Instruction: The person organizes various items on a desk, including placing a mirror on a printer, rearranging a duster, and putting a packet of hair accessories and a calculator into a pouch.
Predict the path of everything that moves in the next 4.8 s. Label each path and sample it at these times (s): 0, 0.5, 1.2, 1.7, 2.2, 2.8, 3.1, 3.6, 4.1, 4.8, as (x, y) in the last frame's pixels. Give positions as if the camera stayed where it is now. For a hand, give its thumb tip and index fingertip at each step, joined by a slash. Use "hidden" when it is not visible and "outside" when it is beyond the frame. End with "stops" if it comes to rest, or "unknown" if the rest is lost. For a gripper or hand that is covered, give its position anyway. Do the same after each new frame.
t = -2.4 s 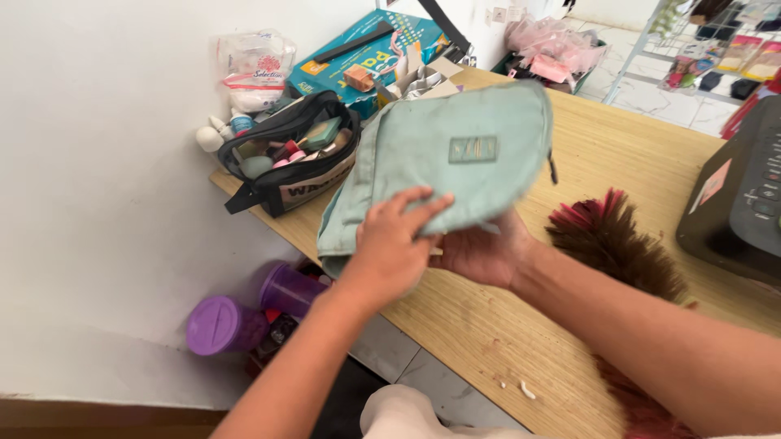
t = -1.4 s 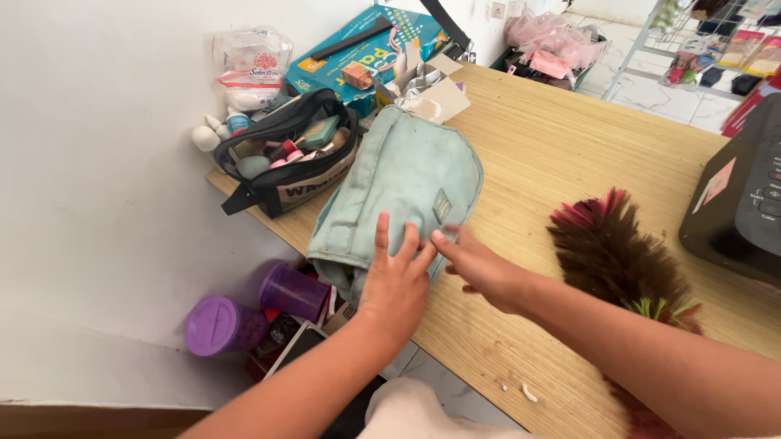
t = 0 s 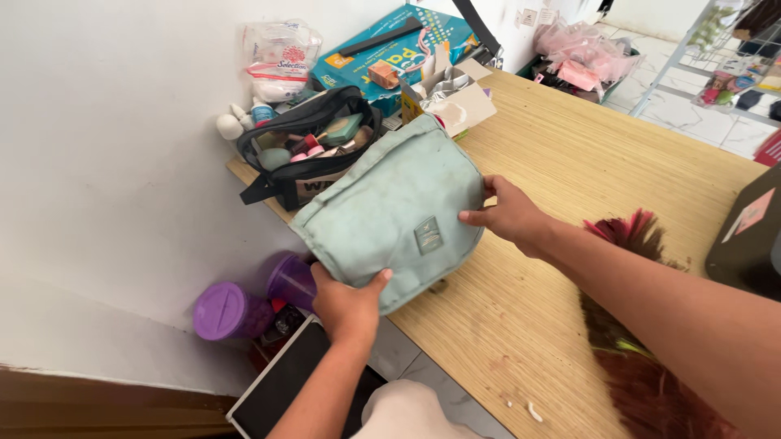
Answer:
mint green toiletry bag: (393, 213) (402, 225) (497, 254) (490, 262) (509, 243) outside outside outside outside outside
left hand: (392, 272)/(339, 266) (373, 282)/(356, 271) (447, 300)/(421, 250) (442, 324)/(434, 283) (444, 298)/(443, 255) (778, 420)/outside outside outside outside outside
right hand: (462, 216)/(468, 187) (488, 240)/(490, 228) (581, 299)/(609, 284) (559, 336)/(587, 250) (577, 323)/(592, 298) outside outside outside outside outside

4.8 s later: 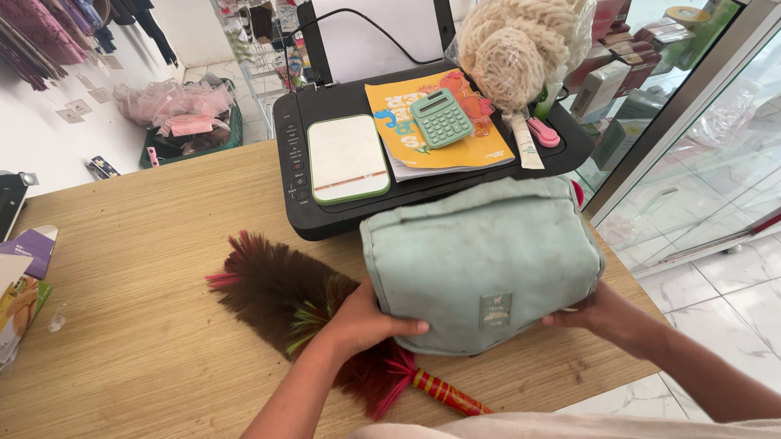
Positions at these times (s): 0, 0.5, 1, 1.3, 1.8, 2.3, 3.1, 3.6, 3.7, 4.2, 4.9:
mint green toiletry bag: (482, 265) (475, 266) (468, 271) (482, 247) (481, 255) (482, 256) (477, 256) (474, 255) (476, 255) (493, 250) (496, 302)
pink bottle with red flip cap: (577, 193) (577, 193) (577, 193) (550, 254) (555, 253) (547, 254) (531, 260) (526, 260) (527, 260) (524, 263) hidden
left hand: (427, 330)/(395, 274) (426, 314)/(378, 275) (375, 207)/(400, 214) (369, 120)/(391, 124) (383, 122)/(403, 128) (392, 129)/(414, 127) (391, 131)/(414, 128) (390, 131)/(412, 129) (393, 131)/(412, 129) (404, 177)/(436, 186) (413, 349)/(405, 326)
right hand: (541, 318)/(544, 281) (549, 310)/(552, 268) (579, 307)/(561, 269) (563, 268)/(577, 203) (560, 263)/(590, 211) (568, 262)/(547, 228) (547, 272)/(543, 237) (547, 274)/(537, 236) (550, 271)/(537, 235) (528, 306)/(535, 231) (542, 267)/(528, 274)

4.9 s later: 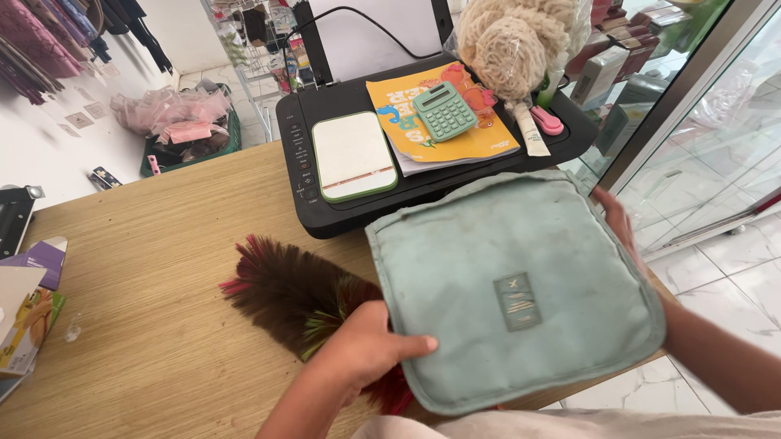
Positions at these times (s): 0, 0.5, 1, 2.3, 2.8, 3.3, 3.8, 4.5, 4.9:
mint green toiletry bag: (512, 290) (488, 268) (479, 265) (482, 253) (449, 255) stops
open yellow carton: (24, 311) (24, 311) (24, 311) (24, 311) (24, 311) (24, 311) (24, 311) (24, 311) outside
small photo card: hidden hidden hidden hidden outside outside outside outside (64, 362)
left hand: (437, 340)/(426, 318) (423, 319)/(393, 302) (440, 334)/(396, 283) (437, 326)/(385, 247) (328, 329)/(258, 269) outside outside outside outside
right hand: (556, 253)/(541, 262) (590, 264)/(567, 249) (543, 301)/(560, 241) (559, 291)/(580, 225) (495, 168)/(544, 63) (268, 277)/(300, 136) (226, 292)/(276, 158) (218, 291)/(273, 163) (244, 289)/(284, 169)

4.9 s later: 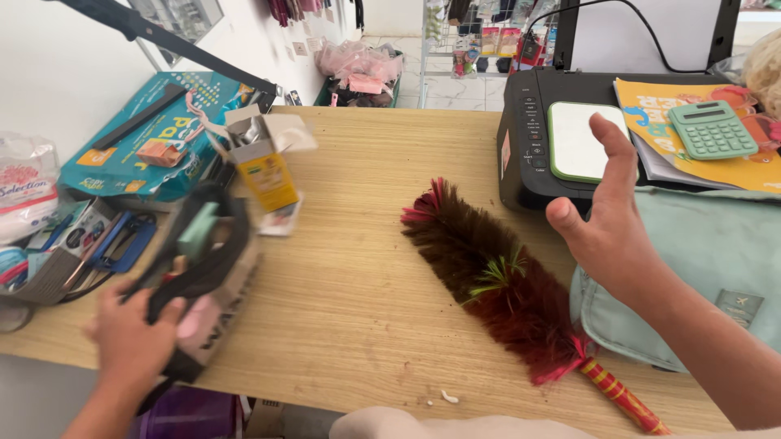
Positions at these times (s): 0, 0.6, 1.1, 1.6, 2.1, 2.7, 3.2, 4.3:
black-trimmed makeup wash bag: (198, 280) (419, 288) (408, 289) (405, 285) (403, 280) (389, 276) (390, 269) (404, 268)
open yellow carton: (262, 165) (282, 166) stops
small photo card: (281, 217) (324, 205) stops
left hand: (182, 306)/(163, 287) (362, 298)/(355, 281) (323, 300)/(296, 287) (326, 317)/(328, 317) (402, 321)/(368, 310) (352, 277)/(319, 252) (469, 232)/(470, 222) (410, 241)/(420, 238)
right hand: (551, 207)/(601, 123) (497, 279)/(486, 234) (464, 260)/(470, 240) (456, 258)/(462, 220) (473, 223)/(457, 221) (473, 221)/(475, 234) (472, 223)/(489, 237) (479, 227)/(474, 215)

